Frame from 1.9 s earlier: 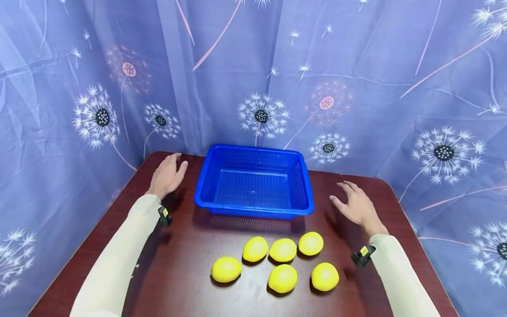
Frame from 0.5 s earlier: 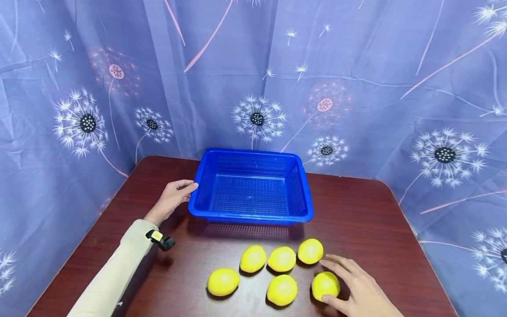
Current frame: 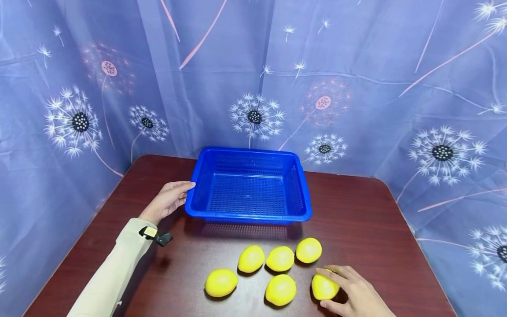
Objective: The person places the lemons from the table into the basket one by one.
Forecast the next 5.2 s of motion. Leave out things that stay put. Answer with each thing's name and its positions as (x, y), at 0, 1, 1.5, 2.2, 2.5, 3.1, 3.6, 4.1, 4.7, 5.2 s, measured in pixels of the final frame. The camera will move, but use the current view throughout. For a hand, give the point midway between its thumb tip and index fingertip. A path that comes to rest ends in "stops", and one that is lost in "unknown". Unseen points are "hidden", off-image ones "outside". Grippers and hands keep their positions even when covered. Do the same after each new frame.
yellow lemon: (325, 286) (320, 198) (292, 174) (273, 174) (272, 177) stops
right hand: (321, 287) (319, 200) (292, 176) (273, 177) (272, 179) (270, 176) (298, 179) (322, 228) (312, 246) (308, 249)

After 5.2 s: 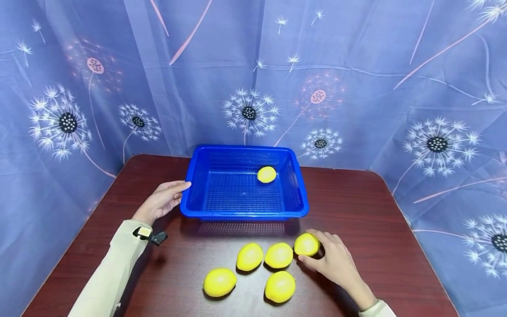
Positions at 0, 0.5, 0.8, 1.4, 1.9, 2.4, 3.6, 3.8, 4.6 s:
yellow lemon: (307, 246) (322, 234) (325, 217) (301, 183) (275, 173) (268, 177) (270, 190) stops
right hand: (306, 245) (321, 234) (323, 217) (300, 184) (276, 174) (269, 178) (270, 179) (275, 183) (287, 244)

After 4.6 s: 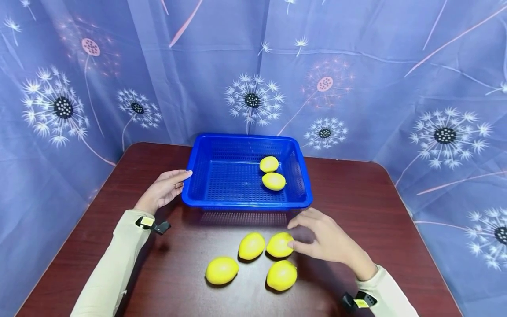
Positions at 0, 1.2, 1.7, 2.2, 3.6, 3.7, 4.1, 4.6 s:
yellow lemon: (282, 276) (283, 276) (294, 255) (299, 213) (256, 176) (253, 178) (249, 188) (250, 183)
right hand: (291, 236) (284, 278) (295, 256) (301, 215) (257, 177) (256, 179) (252, 183) (258, 175)

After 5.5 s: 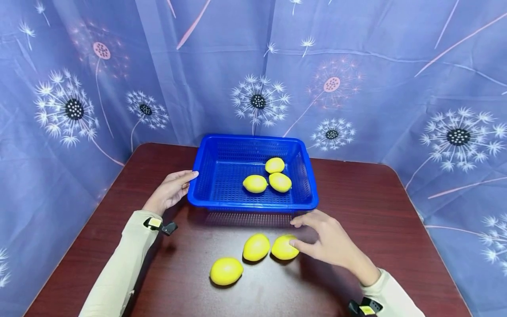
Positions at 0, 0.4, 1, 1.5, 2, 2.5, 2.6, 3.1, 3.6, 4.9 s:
yellow lemon: (285, 247) (285, 247) (287, 249) (292, 246) (299, 233) (298, 200) (295, 193) (277, 166) (266, 157) (252, 166)
right hand: (293, 234) (290, 244) (288, 251) (293, 247) (302, 234) (300, 201) (297, 195) (279, 167) (268, 156) (256, 158)

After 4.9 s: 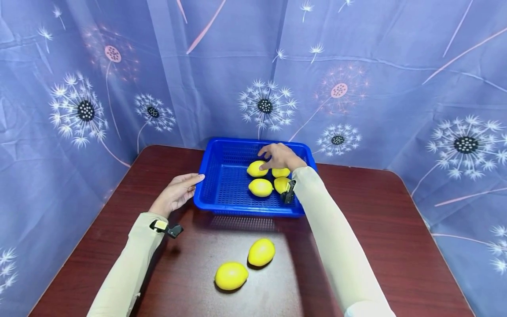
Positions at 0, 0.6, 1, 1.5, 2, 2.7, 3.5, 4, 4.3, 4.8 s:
yellow lemon: (261, 252) (261, 252) (261, 252) (261, 252) (261, 252) (262, 252) (264, 249) (267, 226) (267, 206) (256, 183)
right hand: (262, 162) (279, 154) (282, 177) (281, 214) (268, 246) (262, 255) (263, 250) (267, 228) (267, 207) (256, 182)

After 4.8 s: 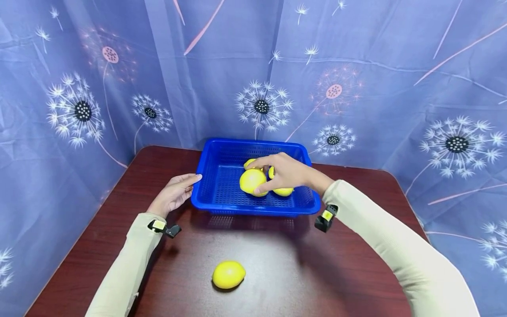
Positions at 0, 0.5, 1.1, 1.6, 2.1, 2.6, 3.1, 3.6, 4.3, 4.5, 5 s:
yellow lemon: (253, 181) (241, 166) (232, 163) (230, 168) stops
yellow lemon: (229, 275) (229, 275) (229, 275) (229, 275) (229, 275) (229, 275) (229, 275) (229, 275) (237, 260) (244, 246) (248, 203)
right hand: (253, 181) (242, 166) (234, 164) (229, 157) (240, 173) (238, 244) (228, 274) (226, 278) (236, 263) (243, 249) (247, 206)

